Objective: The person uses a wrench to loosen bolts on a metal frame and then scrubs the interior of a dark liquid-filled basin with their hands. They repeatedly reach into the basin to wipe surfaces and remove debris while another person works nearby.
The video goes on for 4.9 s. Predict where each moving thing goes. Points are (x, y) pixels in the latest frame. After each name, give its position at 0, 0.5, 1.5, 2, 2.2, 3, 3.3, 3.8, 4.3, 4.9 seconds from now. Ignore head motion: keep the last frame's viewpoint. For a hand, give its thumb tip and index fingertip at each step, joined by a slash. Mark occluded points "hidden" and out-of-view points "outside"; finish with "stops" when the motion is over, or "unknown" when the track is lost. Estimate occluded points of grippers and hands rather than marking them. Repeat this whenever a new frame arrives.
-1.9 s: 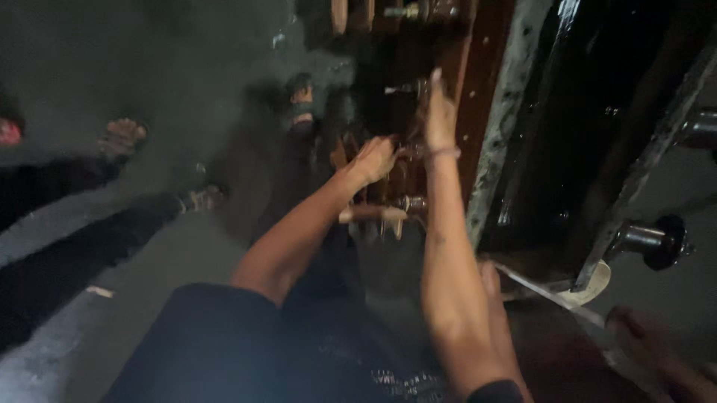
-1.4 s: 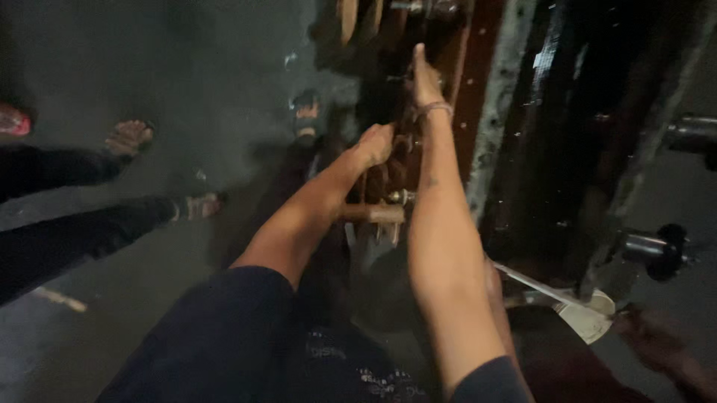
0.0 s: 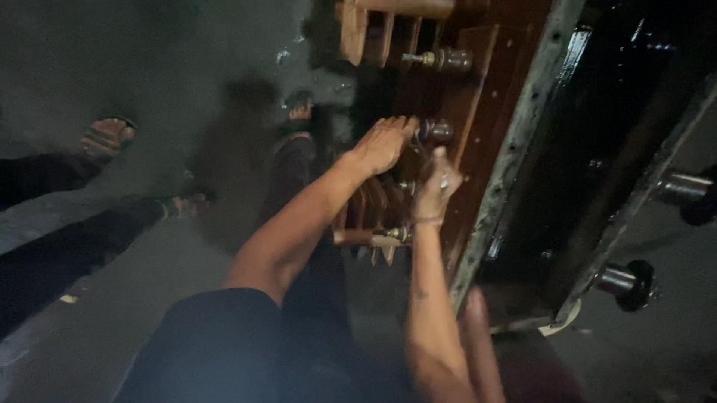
silver open-end wrench: (432, 166) (434, 95) (437, 101) (430, 75) (425, 149) (431, 86) (426, 83) (446, 72) (448, 33) (442, 99)
left hand: (404, 139)/(413, 117) (405, 133)/(411, 111) (403, 137)/(413, 116) (396, 127)/(407, 99) (395, 129)/(404, 116) (414, 123)/(415, 125) (404, 124)/(406, 114) (405, 101)/(400, 90) (431, 63)/(422, 61) (413, 74)/(427, 54)
right hand: (458, 140)/(445, 134) (446, 46)/(434, 59) (446, 63)/(431, 78) (420, 46)/(421, 52) (431, 127)/(416, 135) (440, 29)/(427, 46) (440, 12)/(431, 48) outside/(469, 34) outside (474, 60)/(453, 95)

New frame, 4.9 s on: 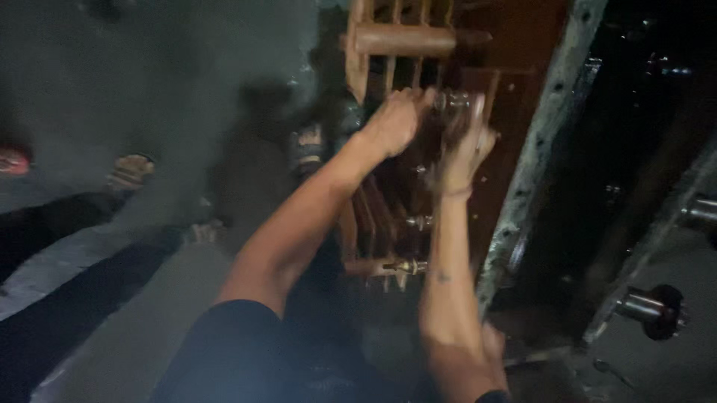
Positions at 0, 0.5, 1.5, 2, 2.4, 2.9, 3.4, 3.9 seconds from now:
silver open-end wrench: (450, 134) (441, 133) (439, 134) (437, 69) (439, 94) (415, 145) (460, 245) (474, 269)
left hand: (421, 107)/(435, 85) (419, 105)/(439, 73) (418, 107)/(424, 87) (413, 98)/(422, 95) (420, 127)/(434, 90) (368, 109)/(384, 103) (487, 113)/(484, 115) (452, 124)/(445, 122)
right hand: (482, 96)/(462, 130) (464, 111)/(447, 144) (449, 121)/(433, 150) outside/(429, 20) (440, 50)/(426, 82) (410, 139)/(411, 134) (469, 321)/(440, 253) (453, 257)/(448, 281)

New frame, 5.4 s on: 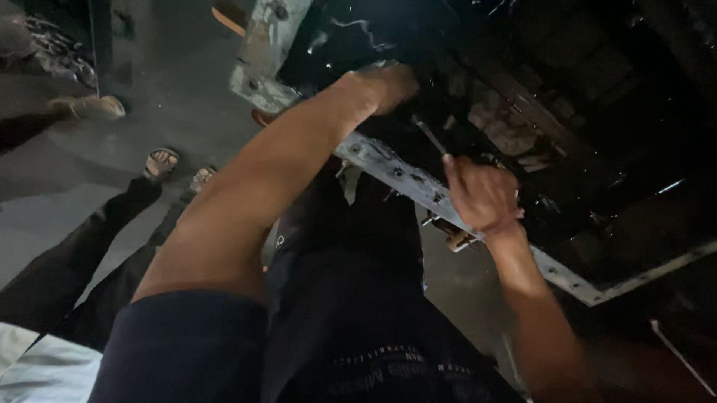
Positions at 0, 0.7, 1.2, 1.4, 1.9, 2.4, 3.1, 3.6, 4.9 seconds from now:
silver open-end wrench: (439, 146) (512, 157) (480, 143) (479, 139) (458, 137) (439, 136) (451, 135) (508, 150) (522, 129)
left hand: (383, 102)/(398, 100) (438, 118)/(436, 121) (413, 112)/(415, 113) (411, 108)/(415, 108) (408, 103)/(420, 100) (441, 109)/(454, 106) (450, 110)/(462, 107) (427, 114)/(436, 113) (418, 97)/(425, 96)
right hand: (448, 157)/(455, 172) (500, 168)/(485, 179) (485, 159)/(477, 179) (483, 159)/(473, 173) (431, 142)/(460, 183) (440, 137)/(463, 183) (461, 146)/(489, 167) (498, 162)/(495, 164) (512, 143)/(506, 158)

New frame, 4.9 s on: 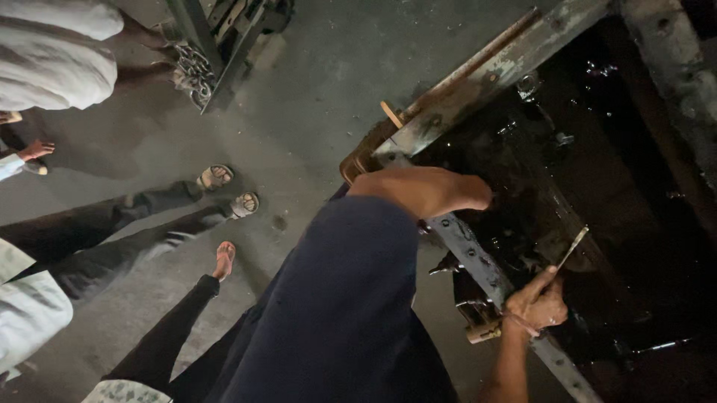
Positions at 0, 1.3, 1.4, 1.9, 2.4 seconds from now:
right hand: (554, 267)/(544, 277) (547, 279)/(535, 291) (549, 280)/(532, 292) (549, 277)/(535, 291) (551, 277)/(537, 289)

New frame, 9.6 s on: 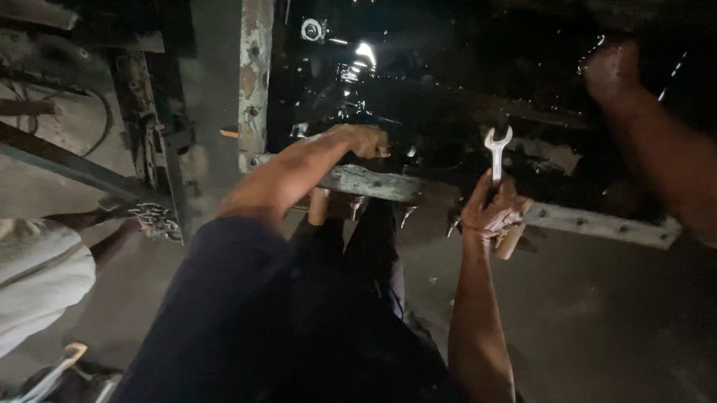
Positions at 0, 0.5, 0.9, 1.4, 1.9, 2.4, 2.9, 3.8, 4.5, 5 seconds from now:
silver open-end wrench: (497, 162) (495, 162) (496, 160) (497, 160) (485, 165) (479, 157) (478, 160) (483, 161) (560, 150) (559, 150)
thin dark metal tool: hidden (383, 149) (384, 118) (392, 78) (458, 138) (472, 142) (475, 143) (478, 146) hidden hidden
left hand: (384, 160)/(383, 161) (377, 152)/(375, 145) (375, 132)/(351, 134) (371, 103)/(390, 88) (448, 143)/(446, 146) (467, 149)/(470, 151) (463, 151)/(465, 155) (467, 158)/(467, 160) (452, 167)/(453, 170) (458, 167)/(460, 170)
right hand: (491, 170)/(489, 184) (488, 173)/(489, 182) (492, 168)/(488, 182) (493, 170)/(493, 182) (501, 173)/(521, 195) (482, 165)/(498, 165) (473, 165)/(505, 177) (477, 171)/(502, 185) (565, 169)/(560, 184) (568, 166)/(567, 180)

